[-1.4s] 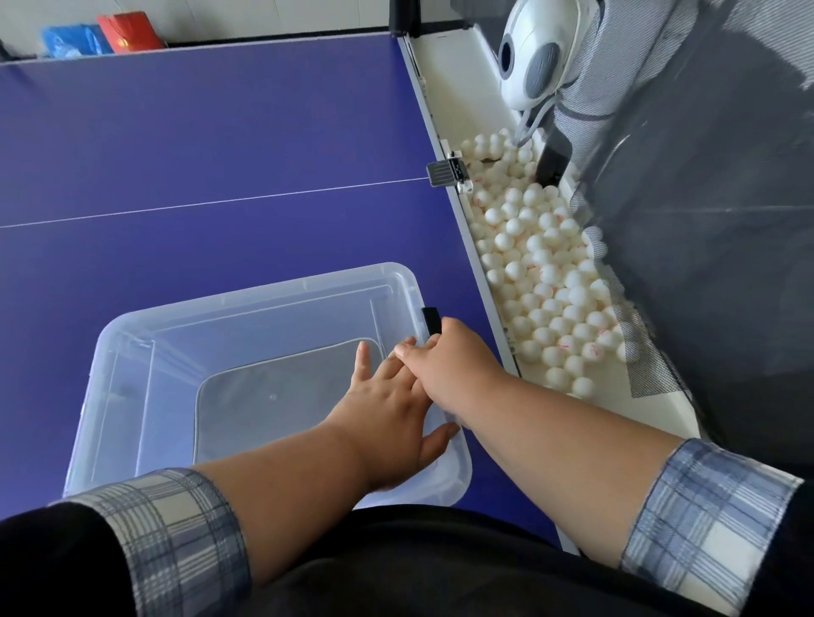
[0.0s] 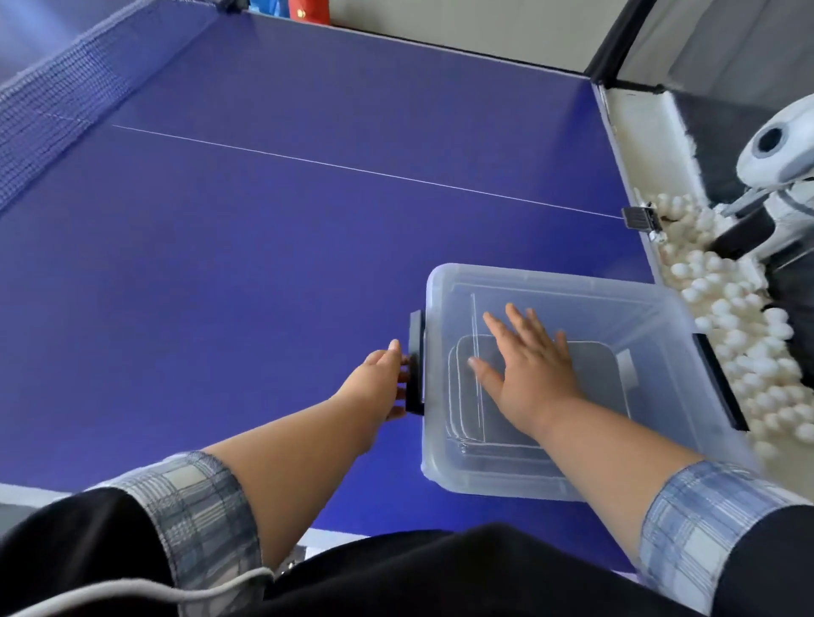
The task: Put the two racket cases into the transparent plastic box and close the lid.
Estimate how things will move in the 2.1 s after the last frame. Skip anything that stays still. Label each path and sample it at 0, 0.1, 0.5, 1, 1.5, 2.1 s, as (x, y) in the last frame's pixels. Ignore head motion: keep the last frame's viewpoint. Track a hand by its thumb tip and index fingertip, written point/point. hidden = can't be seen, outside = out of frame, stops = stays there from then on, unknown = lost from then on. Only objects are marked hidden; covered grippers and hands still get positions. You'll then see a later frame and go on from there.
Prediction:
black box latch: (416, 363) (413, 371) (427, 332) (432, 330) (439, 315) (439, 315)
left hand: (398, 341)/(410, 362) (418, 331)/(421, 351) (473, 353)/(423, 306) (461, 363)/(428, 312) (459, 352)/(430, 302) (502, 358)/(480, 309)
right hand: (476, 355)/(488, 313) (476, 356)/(488, 313) (473, 353)/(488, 311) (472, 352)/(487, 309) (567, 306)/(561, 289) (654, 342)/(656, 310)

